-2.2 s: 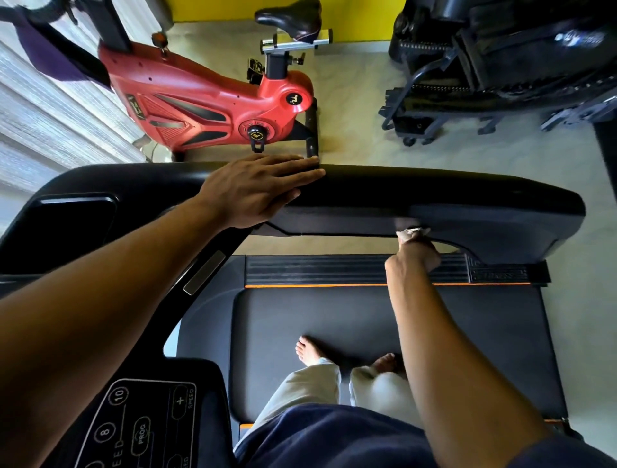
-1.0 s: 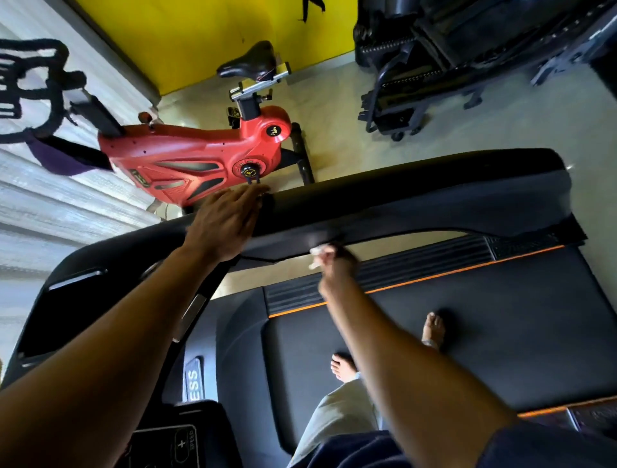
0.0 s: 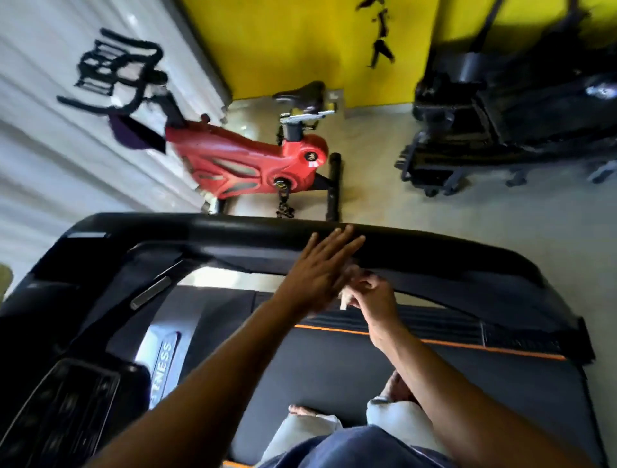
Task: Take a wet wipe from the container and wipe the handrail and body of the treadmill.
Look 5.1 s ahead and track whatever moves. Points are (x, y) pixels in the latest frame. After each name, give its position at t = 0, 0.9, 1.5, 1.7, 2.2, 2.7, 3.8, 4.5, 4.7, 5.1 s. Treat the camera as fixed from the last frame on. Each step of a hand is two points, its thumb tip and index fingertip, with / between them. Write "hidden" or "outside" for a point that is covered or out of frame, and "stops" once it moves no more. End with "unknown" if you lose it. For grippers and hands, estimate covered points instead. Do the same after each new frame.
white wet wipe: (347, 296) (101, 385) outside outside outside outside outside outside outside outside
left hand: (342, 271)/(347, 241) (22, 428)/(2, 398) outside outside outside outside outside outside outside outside
right hand: (340, 289)/(341, 289) (102, 370)/(90, 370) outside outside outside outside outside outside outside outside

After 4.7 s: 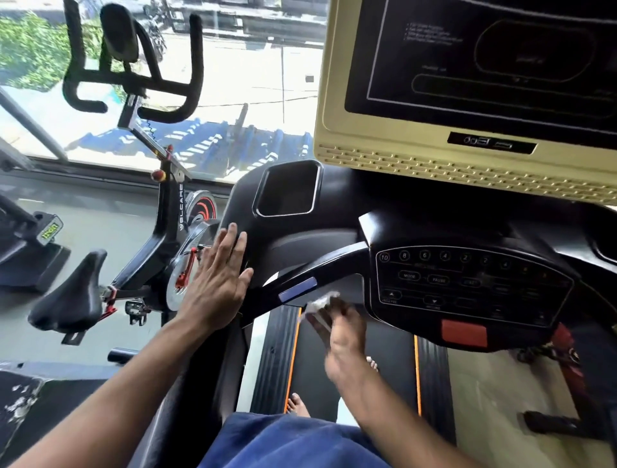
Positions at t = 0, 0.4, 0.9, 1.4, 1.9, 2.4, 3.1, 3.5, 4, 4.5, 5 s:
white wet wipe: (321, 304) (311, 298) (333, 290) (282, 312) (283, 275) (411, 256) (476, 267) (431, 312) (448, 296) (561, 277) (473, 329)
left hand: (247, 273)/(241, 234) (244, 264)/(241, 231) (242, 265)/(240, 233) (241, 264)/(239, 233) (244, 265)/(242, 233) (327, 277)/(319, 237) (378, 261)/(371, 229) (382, 259)/(371, 233) (389, 249)/(366, 235) (400, 252)/(379, 228) (397, 254)/(379, 229)
right hand: (326, 300)/(326, 298) (306, 297)/(307, 285) (329, 287)/(331, 269) (270, 300)/(269, 297) (291, 273)/(289, 275) (409, 256)/(409, 251) (477, 264)/(477, 261) (446, 304)/(445, 306) (455, 289)/(449, 286) (570, 308)/(540, 283) (479, 344)/(468, 325)

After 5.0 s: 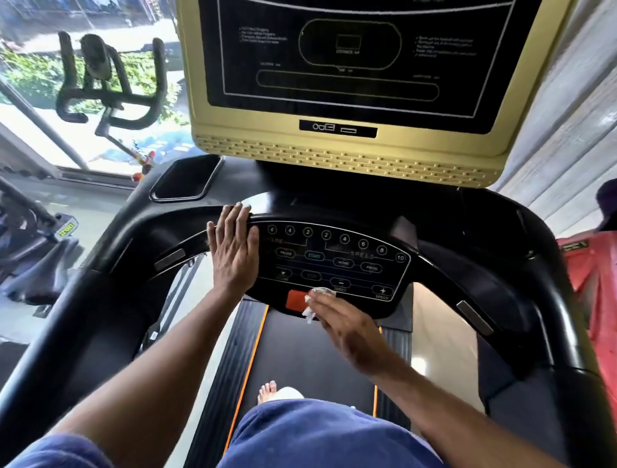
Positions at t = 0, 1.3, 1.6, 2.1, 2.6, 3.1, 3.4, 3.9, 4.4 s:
white wet wipe: (317, 301) (492, 318) (413, 273) (483, 340) (464, 291) (445, 263) (438, 239) (452, 218) (460, 201)
left hand: (248, 229)/(243, 209) (437, 236)/(430, 227) (437, 237)/(424, 226) (435, 241)/(424, 227) (436, 238)/(424, 226) (427, 229)/(425, 227) (376, 215)/(375, 200) (381, 212)/(380, 195) (362, 206)/(351, 199)
right hand: (322, 315)/(311, 296) (493, 329)/(486, 310) (421, 278)/(415, 278) (476, 341)/(483, 345) (474, 288)/(478, 284) (443, 267)/(433, 271) (452, 236)/(440, 230) (446, 239)/(437, 217) (443, 228)/(442, 207)

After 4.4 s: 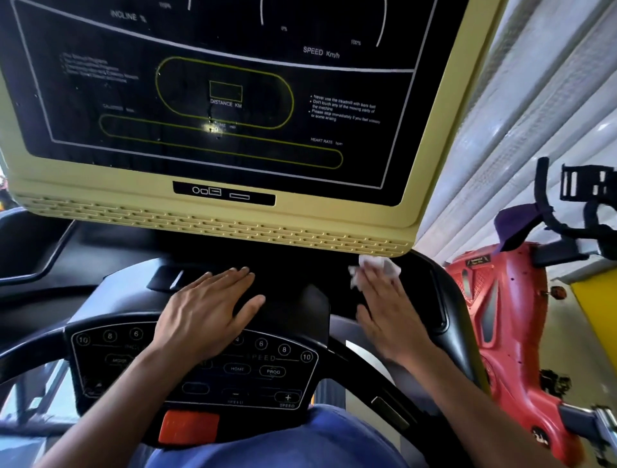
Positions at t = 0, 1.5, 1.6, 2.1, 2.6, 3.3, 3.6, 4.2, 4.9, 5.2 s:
white wet wipe: (376, 268) (241, 268) (206, 287) (172, 291) (132, 301) (82, 284) (116, 252) (64, 262) (79, 245) (127, 260)
left hand: (259, 297)/(253, 272) (152, 327)/(104, 292) (146, 327)/(101, 293) (125, 339)/(81, 306) (37, 355)/(1, 330) outside (4, 290)/outside outside outside outside
right hand: (359, 303)/(359, 271) (220, 322)/(217, 277) (195, 349)/(187, 293) (175, 336)/(167, 289) (129, 345)/(116, 309) (41, 350)/(71, 298) (75, 297)/(106, 257) (27, 317)/(46, 265) (47, 292)/(68, 253) (77, 283)/(122, 256)

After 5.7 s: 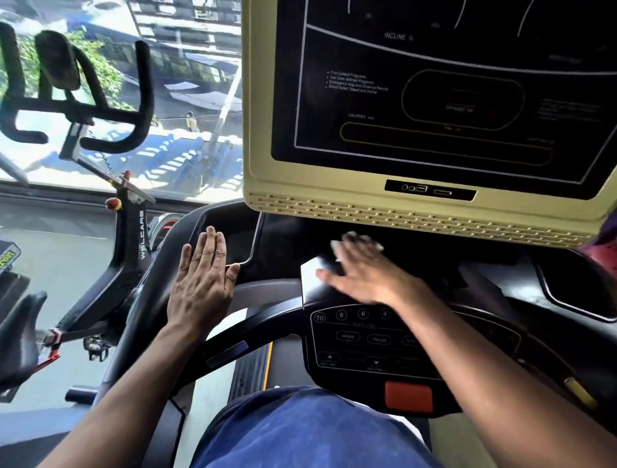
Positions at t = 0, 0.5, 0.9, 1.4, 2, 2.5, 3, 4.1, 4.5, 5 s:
white wet wipe: (355, 243) (248, 272) (328, 243) (472, 273) (492, 291) (413, 279) (436, 85) outside outside outside
left hand: (231, 265)/(213, 236) (198, 261)/(178, 239) (260, 266)/(247, 237) (341, 267)/(329, 240) (410, 272)/(387, 240) (421, 244)/(412, 227) (299, 65)/(276, 0) outside outside outside
right hand: (308, 274)/(326, 240) (216, 333)/(232, 275) (287, 273)/(311, 237) (436, 284)/(438, 261) (478, 321)/(476, 288) (420, 286)/(400, 276) (446, 53)/(423, 52) outside outside outside

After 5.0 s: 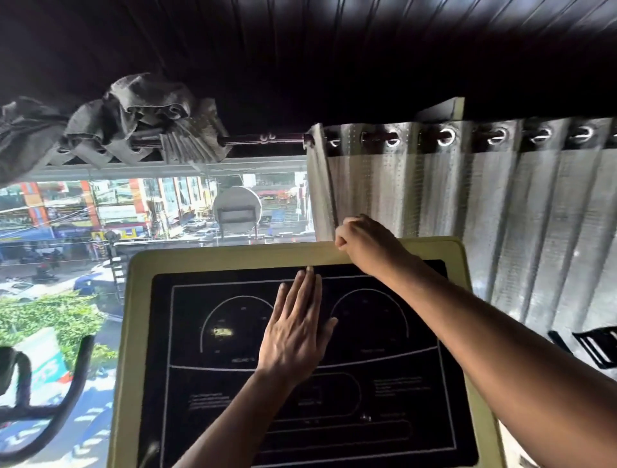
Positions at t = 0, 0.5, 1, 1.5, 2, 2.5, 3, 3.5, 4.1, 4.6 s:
white wet wipe: (362, 248) (454, 246) (469, 318) (489, 410) outside outside outside outside (89, 423) (120, 272)
left hand: (334, 317)/(318, 277) (418, 338)/(401, 298) (419, 339)/(400, 297) (411, 439)/(391, 388) outside outside outside outside outside (143, 432)/(109, 396)
right hand: (355, 244)/(350, 249) (454, 248)/(453, 246) (480, 313)/(476, 311) (502, 457)/(501, 454) outside outside outside outside (116, 433)/(84, 442) (149, 277)/(142, 281)

